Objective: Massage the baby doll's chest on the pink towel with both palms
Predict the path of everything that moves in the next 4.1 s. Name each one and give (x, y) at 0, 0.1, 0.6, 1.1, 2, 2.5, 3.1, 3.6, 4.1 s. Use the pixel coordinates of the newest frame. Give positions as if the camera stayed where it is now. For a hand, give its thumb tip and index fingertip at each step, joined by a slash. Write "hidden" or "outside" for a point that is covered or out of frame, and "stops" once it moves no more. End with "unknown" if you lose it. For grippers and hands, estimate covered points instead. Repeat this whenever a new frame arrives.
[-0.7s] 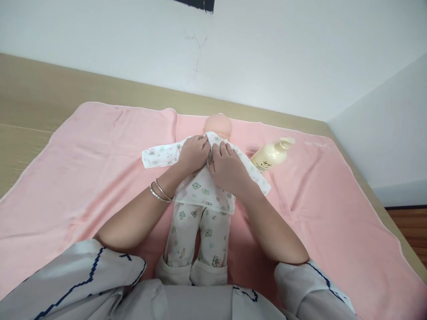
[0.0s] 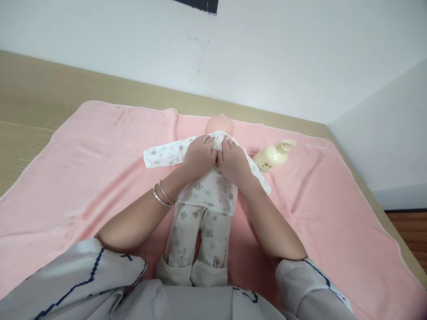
right hand: (219, 150)/(223, 139) (217, 153)/(221, 141) (220, 147)/(222, 137) (219, 147)/(223, 137) (217, 149)/(223, 140) (221, 147)/(219, 142) (214, 152)/(213, 143) (220, 145)/(225, 137) (217, 152)/(215, 147)

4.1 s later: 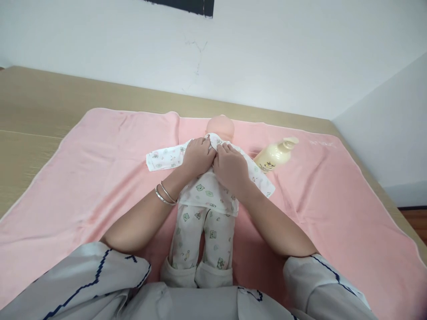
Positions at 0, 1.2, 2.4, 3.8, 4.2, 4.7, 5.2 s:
left hand: (211, 148)/(212, 149) (211, 147)/(212, 143) (211, 147)/(210, 136) (215, 150)/(216, 146) (209, 145)/(212, 149) unknown
right hand: (217, 154)/(216, 148) (224, 145)/(224, 143) (221, 148)/(224, 141) (224, 143)/(225, 143) (215, 152)/(221, 141) (220, 147)/(224, 138) (219, 146)/(226, 136)

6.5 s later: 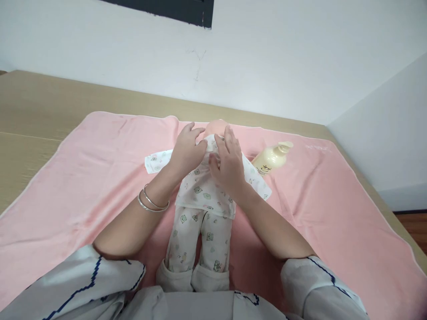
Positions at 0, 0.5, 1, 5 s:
baby doll in white patterned pajamas: (206, 193) (206, 193) (206, 194) (193, 190)
left hand: (201, 141)/(205, 130) (201, 141)/(204, 126) (208, 143)/(211, 129) (253, 185)/(240, 120)
right hand: (212, 155)/(207, 136) (207, 162)/(199, 146) (206, 162)/(201, 149) (253, 195)/(236, 122)

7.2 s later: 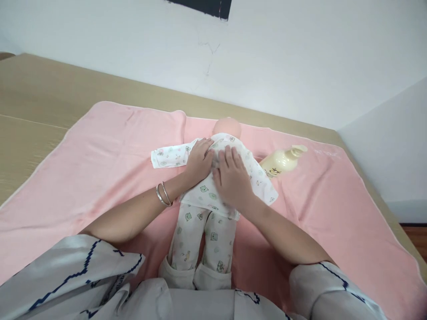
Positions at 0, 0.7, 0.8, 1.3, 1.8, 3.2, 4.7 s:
left hand: (209, 149)/(215, 142) (212, 150)/(216, 141) (213, 151)/(216, 142) (211, 147)/(216, 146) (217, 156)/(222, 150) (215, 150)/(222, 146) (212, 145)/(217, 150)
right hand: (216, 167)/(219, 149) (216, 165)/(217, 148) (220, 159)/(219, 143) (214, 165)/(217, 148) (225, 155)/(233, 143) (218, 161)/(224, 144) (215, 169)/(222, 151)

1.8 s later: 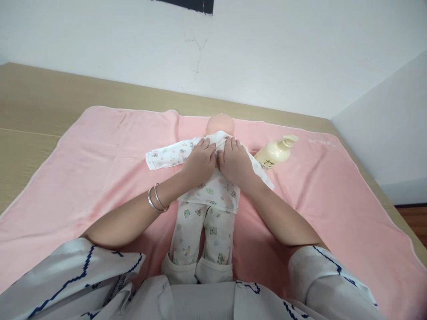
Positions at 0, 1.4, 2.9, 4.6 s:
left hand: (212, 152)/(216, 146) (209, 147)/(216, 142) stops
right hand: (220, 151)/(227, 138) (213, 157)/(218, 140) (210, 165)/(216, 147) (212, 159)/(217, 143)

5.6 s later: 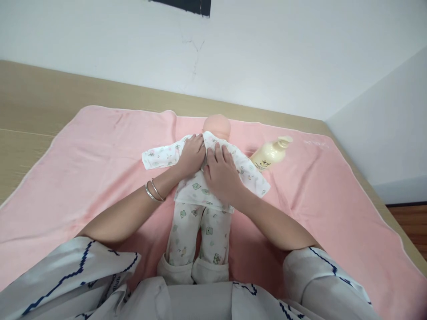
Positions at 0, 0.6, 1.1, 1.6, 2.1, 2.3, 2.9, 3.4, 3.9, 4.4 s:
left hand: (202, 143)/(209, 140) (204, 145)/(209, 149) (209, 153)/(212, 152) (204, 144)/(209, 140) (206, 144)/(209, 138) (205, 145)/(208, 138) (208, 145)/(205, 138) (206, 149)/(211, 146) (208, 154)/(210, 143) (203, 147)/(209, 143)
right hand: (205, 163)/(208, 147) (207, 163)/(213, 147) (220, 148)/(222, 138) (211, 161)/(212, 147) (218, 148)/(218, 138) (216, 149)/(220, 137) (215, 150)/(220, 136) (211, 155)/(216, 141) (214, 152)/(217, 138) (213, 156)/(220, 140)

